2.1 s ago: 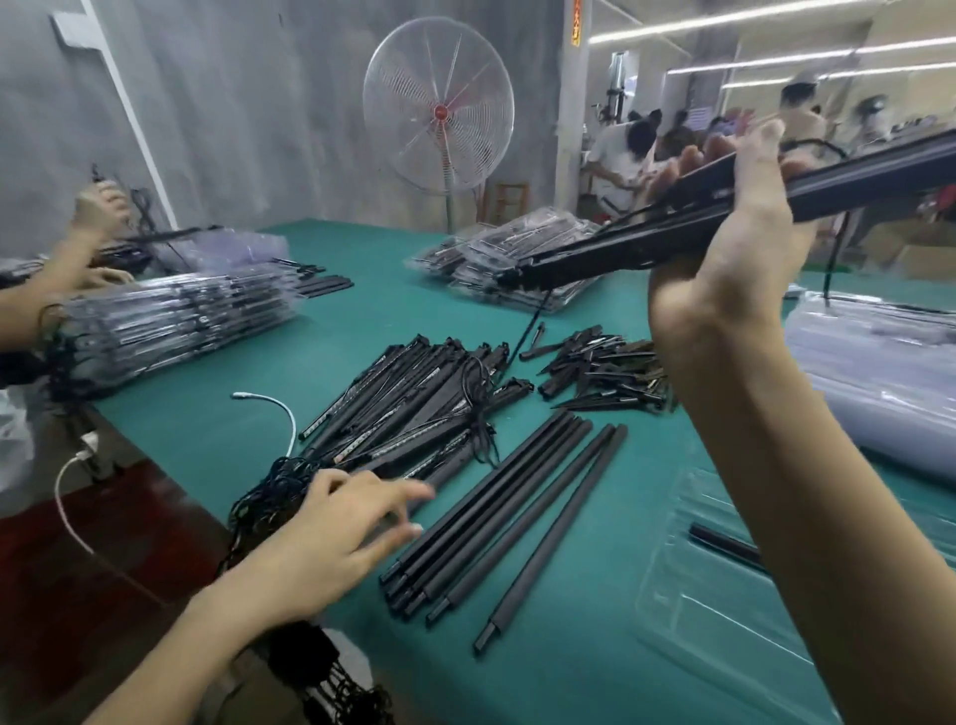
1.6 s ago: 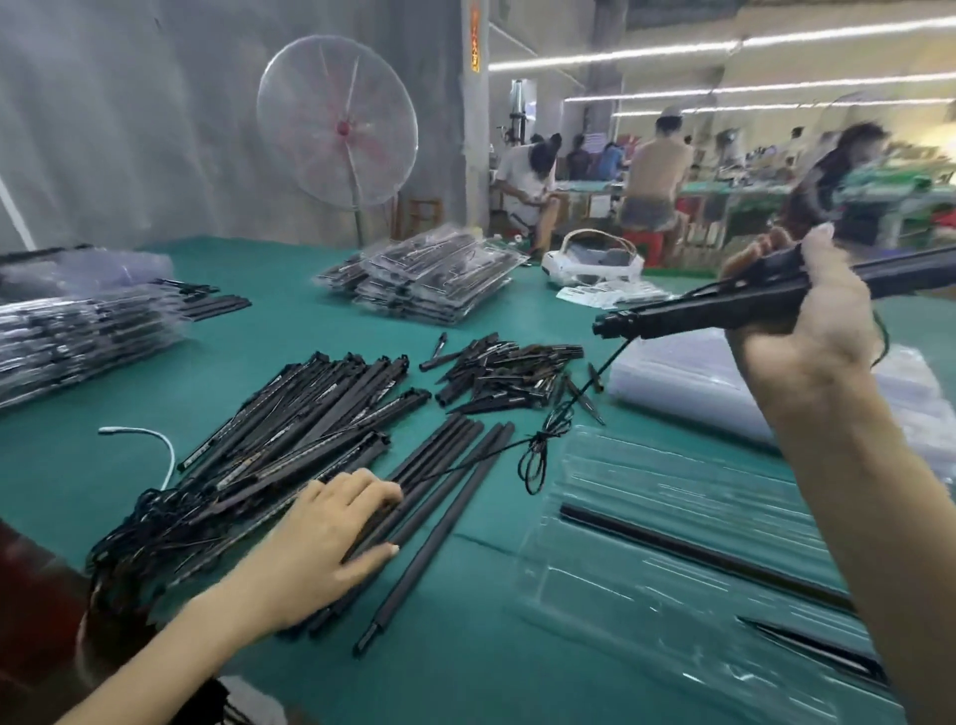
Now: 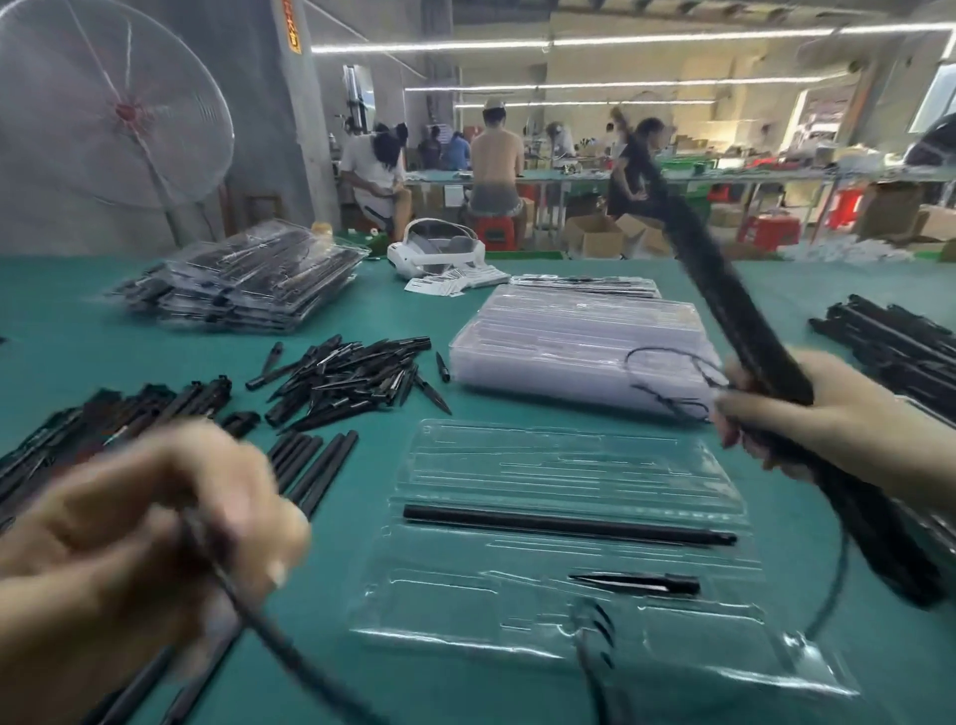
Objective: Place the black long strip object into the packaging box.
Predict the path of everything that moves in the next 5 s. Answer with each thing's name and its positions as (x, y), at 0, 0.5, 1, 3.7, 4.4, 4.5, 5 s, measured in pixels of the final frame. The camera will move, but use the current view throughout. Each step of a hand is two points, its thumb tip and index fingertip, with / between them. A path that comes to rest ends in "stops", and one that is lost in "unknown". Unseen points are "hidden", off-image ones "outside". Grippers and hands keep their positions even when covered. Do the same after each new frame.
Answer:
black folding light strip: hidden hidden hidden (556, 556) (539, 537) (536, 537) (551, 564)
black cable with inline controller: hidden hidden hidden (722, 549) (720, 547) (727, 564) (853, 575)

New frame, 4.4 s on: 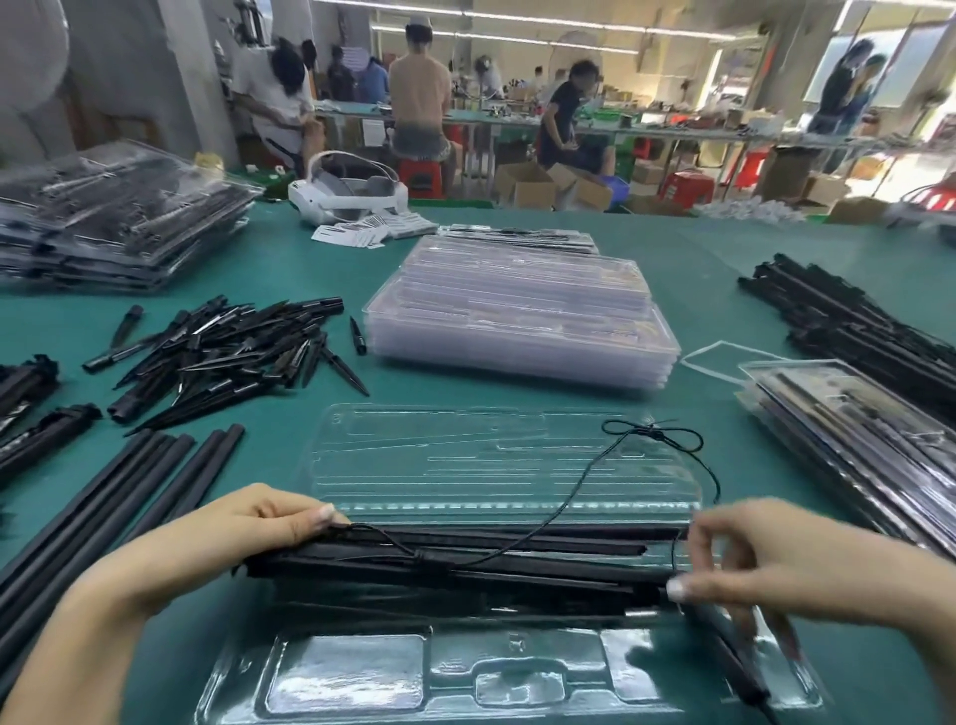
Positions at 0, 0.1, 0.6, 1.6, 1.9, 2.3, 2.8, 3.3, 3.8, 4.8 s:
black folding light strip: (478, 568) (475, 568) (495, 594) (487, 589) (477, 573) (480, 573) (475, 572) (476, 572) (498, 586) (493, 611)
black cable with inline controller: (710, 583) (712, 597) (823, 573) (709, 469) (709, 469) (709, 469) (709, 469) (709, 469) (693, 459) (772, 658)
left hand: (334, 520)/(373, 524) (337, 520)/(374, 526) (360, 534)/(394, 547) (364, 529)/(386, 545) (360, 549)/(368, 549) (395, 557)/(410, 534) (390, 564)/(430, 517) (484, 539)/(511, 481) (486, 562)/(510, 490) outside
right hand: (660, 595)/(703, 579) (663, 647)/(688, 575) (788, 584)/(818, 540) (654, 598)/(631, 583) (632, 579)/(609, 569) (594, 586)/(580, 574) (559, 628)/(560, 625) (602, 529)/(569, 524) (684, 460)/(675, 437) (733, 531)/(718, 511)

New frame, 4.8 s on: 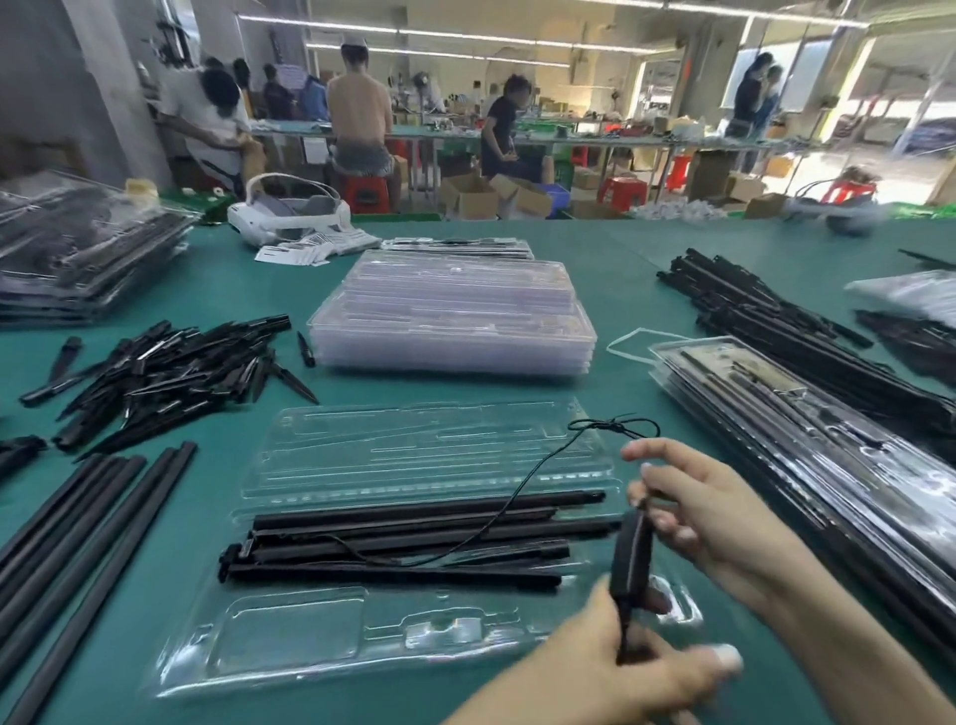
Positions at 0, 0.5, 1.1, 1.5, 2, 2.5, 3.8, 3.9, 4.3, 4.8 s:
black folding light strip: (411, 552) (411, 552) (411, 552) (411, 552) (411, 552) (411, 552) (442, 565) (443, 563) (447, 555) (392, 539)
black cable with inline controller: (632, 556) (468, 503) (454, 626) (438, 633) (436, 624) (437, 614) (514, 638) (519, 637) (517, 642) (488, 594)
clear plastic clamshell box: (426, 531) (426, 531) (426, 531) (426, 531) (426, 531) (426, 531) (426, 531) (426, 531) (426, 531) (398, 520)
left hand: (732, 665)/(683, 613) (450, 505)/(441, 471) (435, 567)/(381, 614) (433, 581)/(374, 611) (447, 639)/(441, 598) (425, 702)/(399, 675) (449, 582)/(446, 492) (448, 583)/(445, 491) (446, 583)/(441, 492) (398, 561)/(393, 476)
right hand: (631, 479)/(615, 463) (610, 532)/(572, 542) (510, 583)/(497, 567) (455, 637)/(448, 606) (448, 632)/(466, 615) (445, 626)/(452, 622) (663, 492)/(633, 467) (680, 503)/(655, 471) (704, 512)/(665, 522) (668, 522)/(638, 507)

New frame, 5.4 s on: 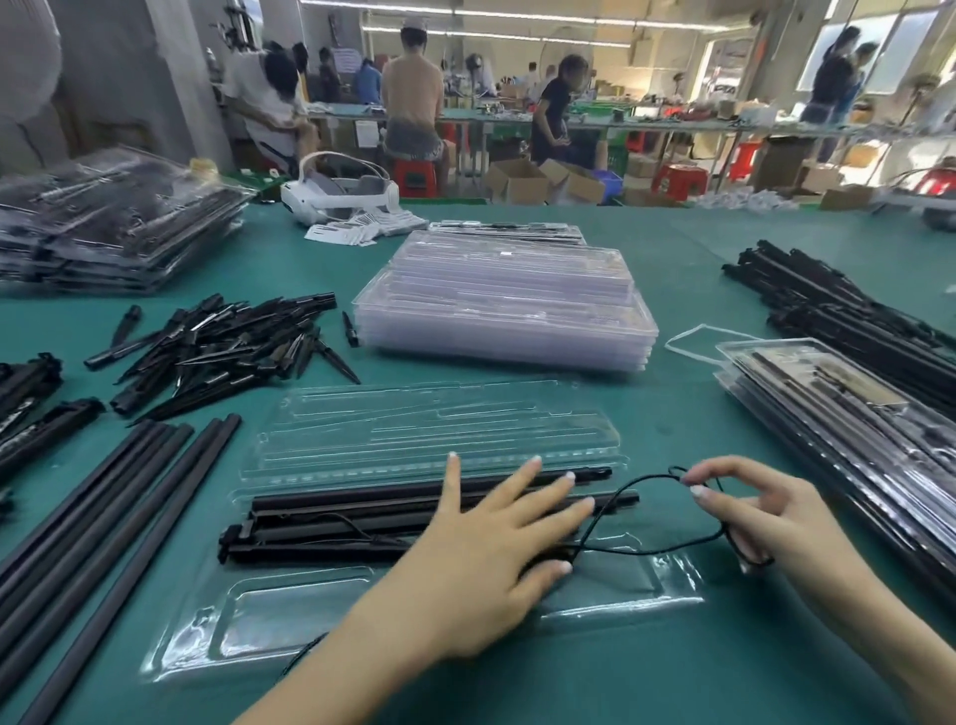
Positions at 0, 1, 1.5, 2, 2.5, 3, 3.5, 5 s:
black cable with inline controller: (612, 547) (624, 551) (620, 557) (586, 562) (584, 573) (595, 578) (587, 575) hidden
left hand: (571, 554)/(603, 487) (578, 572)/(615, 524) (579, 573)/(618, 532) (573, 541)/(578, 492) (593, 592)/(597, 540) (597, 589)/(612, 562) (630, 603)/(595, 569) unknown
right hand: (690, 495)/(683, 481) (674, 470)/(672, 471) (686, 501)/(664, 481) (597, 555)/(594, 548) (587, 566)/(609, 565) (622, 615)/(598, 554) (606, 599)/(588, 563) unknown

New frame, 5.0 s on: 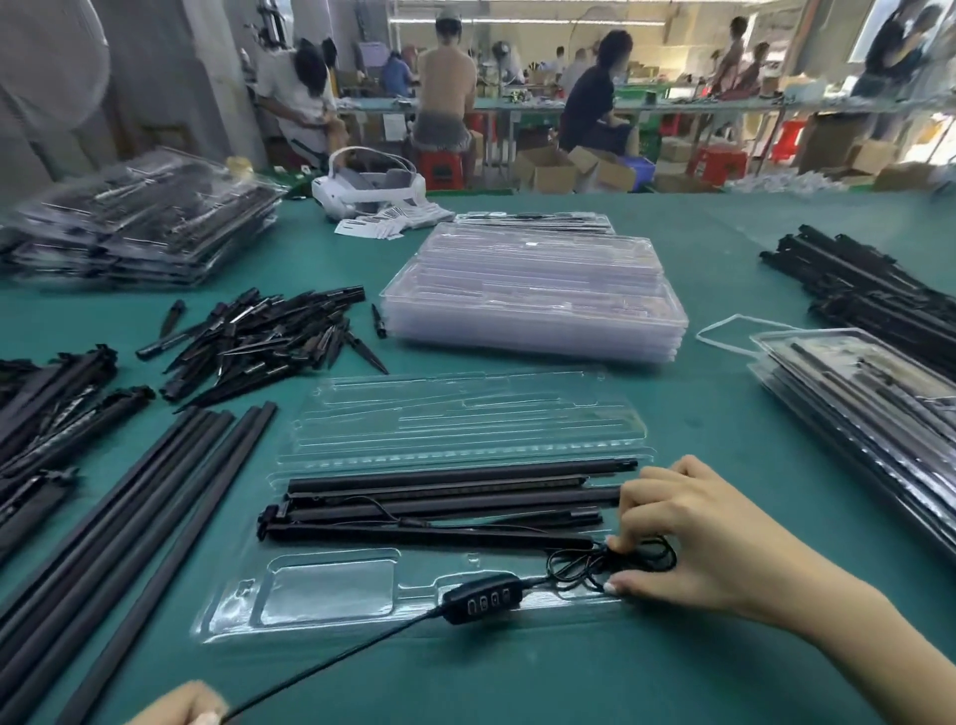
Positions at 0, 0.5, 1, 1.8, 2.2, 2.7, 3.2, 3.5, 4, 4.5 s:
black cable with inline controller: hidden (468, 571) (468, 549) (501, 577) (507, 585) (565, 565) (619, 567) (491, 587) (484, 585) (481, 586)

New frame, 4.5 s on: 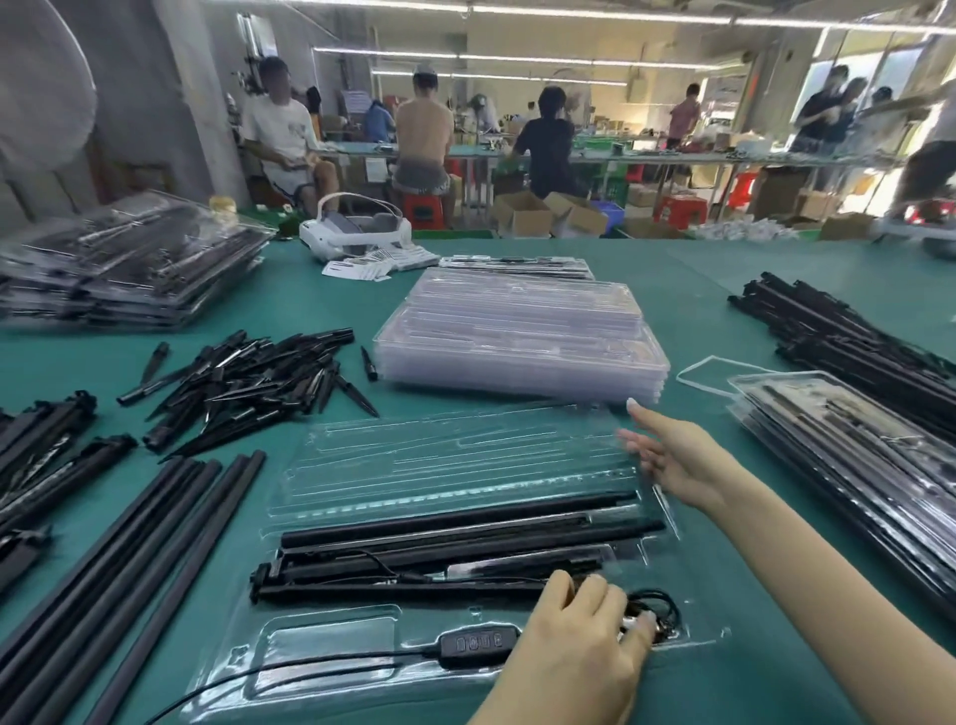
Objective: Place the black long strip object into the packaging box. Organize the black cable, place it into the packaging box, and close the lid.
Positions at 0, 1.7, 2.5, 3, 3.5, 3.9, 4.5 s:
black cable with inline controller: (485, 643) (533, 636) stops
clear plastic clamshell box: (456, 546) (466, 590) (465, 586) (450, 596) stops
left hand: (616, 633)/(633, 642) (468, 488)/(497, 450) (455, 528)/(468, 486) (553, 549)/(572, 498) (554, 544)/(567, 474) stops
right hand: (619, 405)/(618, 424) (542, 621)/(486, 573) (520, 592)/(495, 515) (710, 547)/(721, 576) (693, 591)/(694, 621) (665, 581)/(700, 626) (670, 587)/(706, 632)

